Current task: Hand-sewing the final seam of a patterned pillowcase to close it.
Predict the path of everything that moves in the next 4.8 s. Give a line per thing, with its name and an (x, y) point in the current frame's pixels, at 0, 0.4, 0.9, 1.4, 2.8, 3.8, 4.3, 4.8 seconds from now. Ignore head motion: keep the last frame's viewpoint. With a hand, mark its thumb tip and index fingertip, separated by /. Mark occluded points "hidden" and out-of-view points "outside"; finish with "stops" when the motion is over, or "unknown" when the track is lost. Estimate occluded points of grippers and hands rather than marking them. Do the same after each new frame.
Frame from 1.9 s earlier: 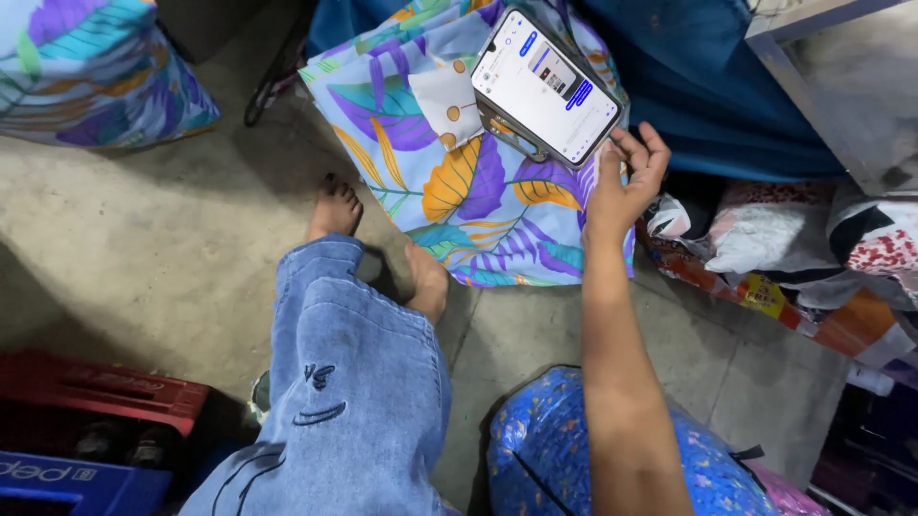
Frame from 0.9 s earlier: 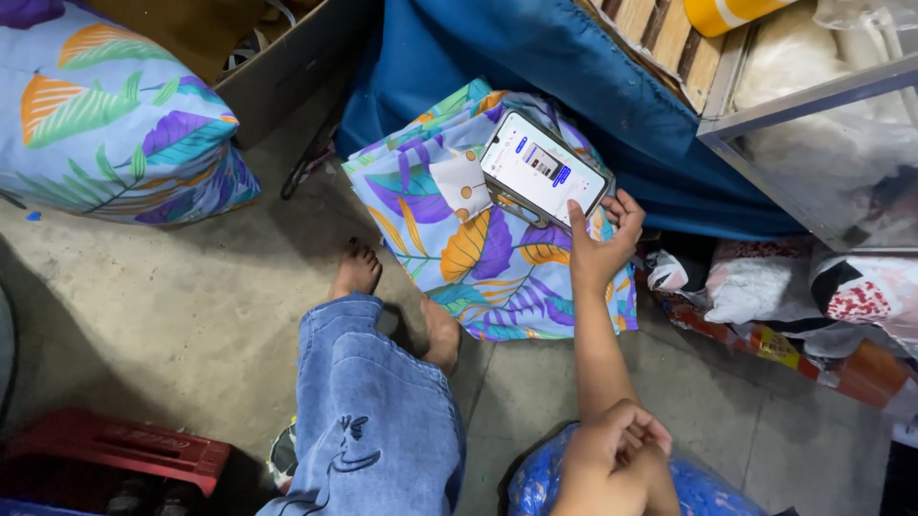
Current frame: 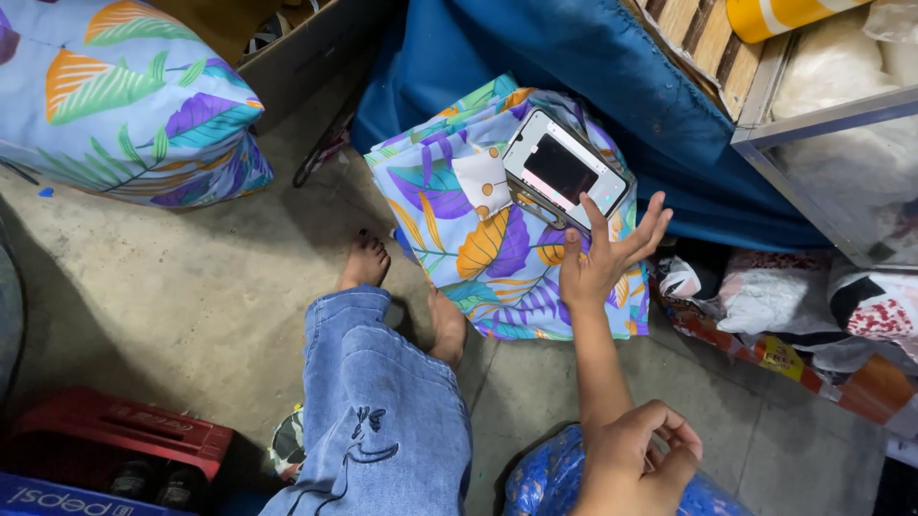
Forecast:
left hand: (684, 446)/(691, 449) (686, 441)/(692, 444) (684, 439)/(692, 440) (682, 438)/(692, 437) (676, 430)/(684, 428) stops
right hand: (570, 231)/(581, 196) (558, 225)/(572, 187) (571, 207)/(590, 168) (562, 216)/(575, 180) (592, 232)/(633, 212) (578, 208)/(607, 171) (581, 210)/(611, 176) (582, 226)/(610, 200)

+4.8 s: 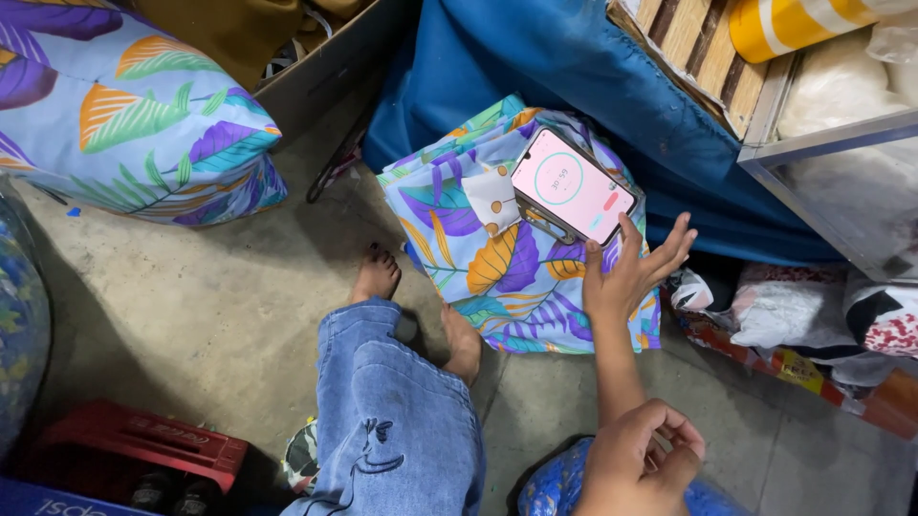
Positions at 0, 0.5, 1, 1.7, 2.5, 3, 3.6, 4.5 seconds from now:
right hand: (591, 243)/(619, 215) (583, 220)/(609, 187) (593, 245)/(613, 218) (579, 251)/(609, 219) (574, 250)/(599, 218) (563, 236)/(592, 200) (558, 223)/(586, 183) (546, 255)/(573, 213)

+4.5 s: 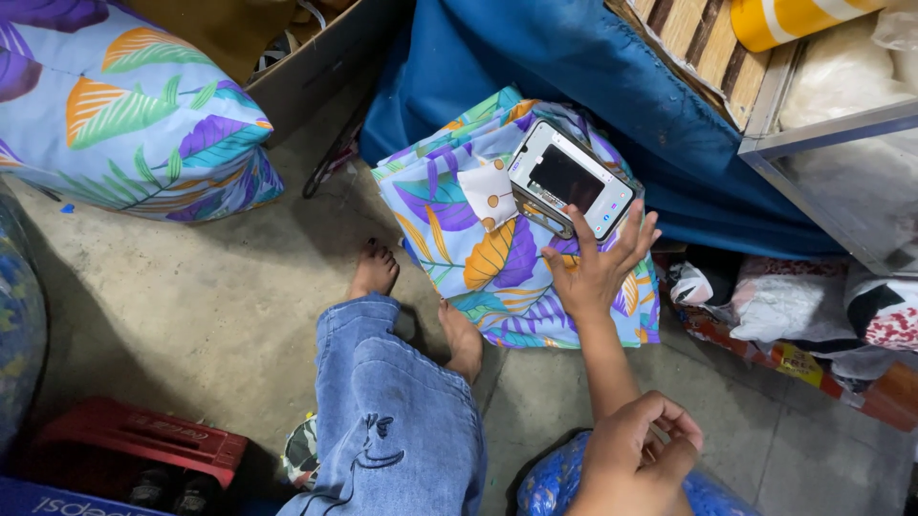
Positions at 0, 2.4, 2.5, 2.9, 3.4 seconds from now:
leaf-patterned stuffed pillow: (115, 112) (115, 112) (115, 112) (81, 89) (66, 147)
right hand: (544, 250)/(571, 207) (589, 214)/(683, 184) (600, 220)/(704, 207) (223, 165)/(244, 89) (207, 200)/(189, 192)

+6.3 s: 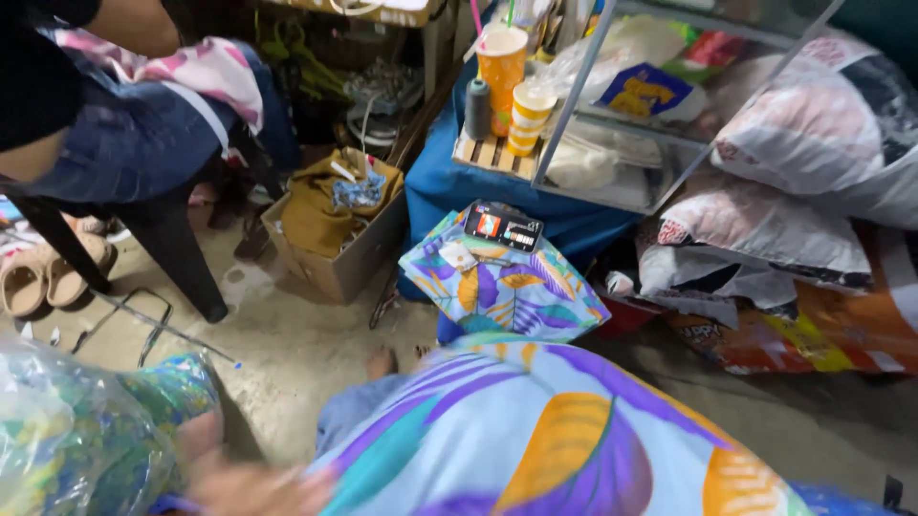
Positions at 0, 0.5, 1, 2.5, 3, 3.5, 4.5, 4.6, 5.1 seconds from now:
leaf-patterned stuffed pillow: hidden hidden (456, 384) (441, 325) stops

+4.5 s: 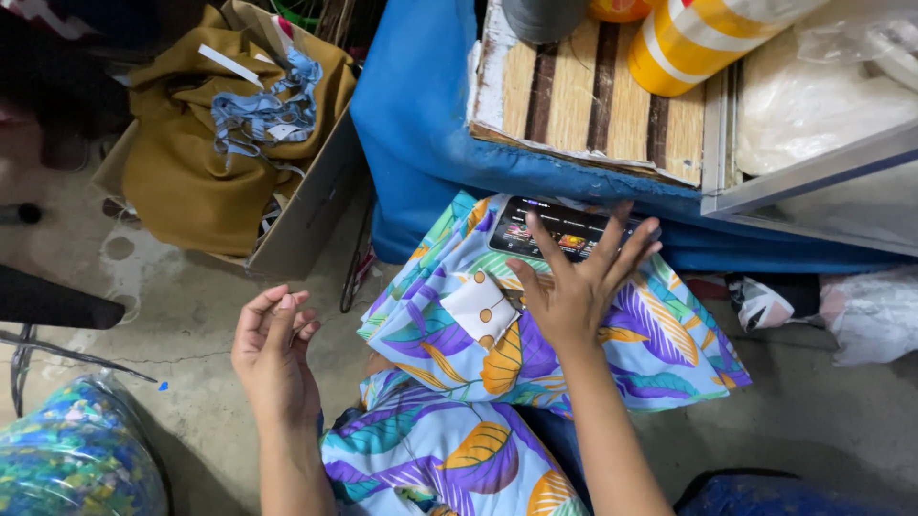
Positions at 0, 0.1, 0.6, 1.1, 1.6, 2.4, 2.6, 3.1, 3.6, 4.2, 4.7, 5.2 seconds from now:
left hand: (288, 299)/(282, 292) (284, 299)/(279, 292) (289, 311)/(253, 297) (286, 310)/(259, 296) (274, 305)/(256, 293) (280, 305)/(255, 292) (278, 300)/(255, 290) (270, 295)/(254, 289) (277, 301)/(254, 289) (270, 295)/(255, 289) stops
right hand: (511, 261)/(531, 217) (515, 265)/(524, 231) (524, 263)/(556, 215) (526, 264)/(533, 240) (541, 261)/(574, 222) (600, 259)/(669, 237) (589, 261)/(667, 234) (607, 249)/(669, 231) (577, 258)/(666, 226) (593, 248)/(667, 226) (593, 247)/(668, 226) (606, 242)/(678, 234)

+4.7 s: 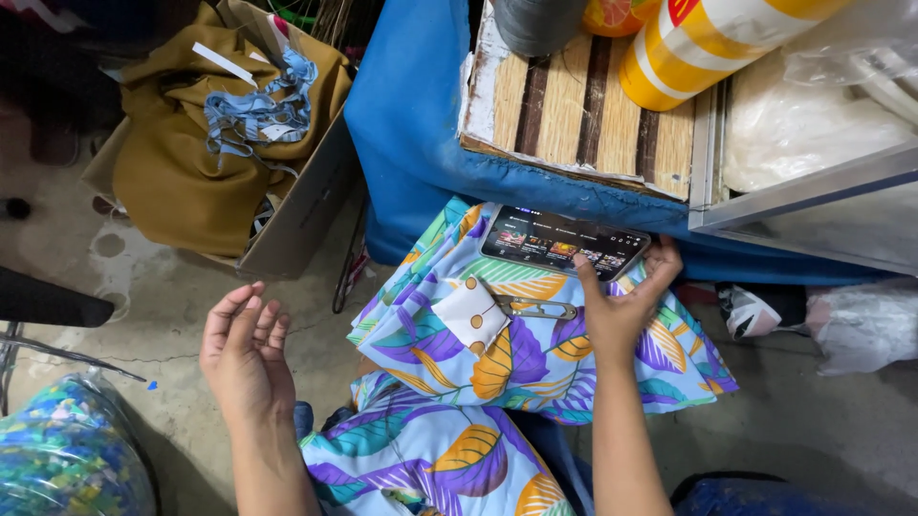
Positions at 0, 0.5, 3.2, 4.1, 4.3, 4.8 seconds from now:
leaf-patterned stuffed pillow: (433, 462) (433, 462) (424, 510) outside outside outside
left hand: (257, 301)/(245, 292) (254, 302)/(242, 293) outside/(303, 449) outside outside unknown
right hand: (582, 256)/(657, 237) (595, 252)/(666, 246) (543, 342)/(538, 339) outside outside unknown

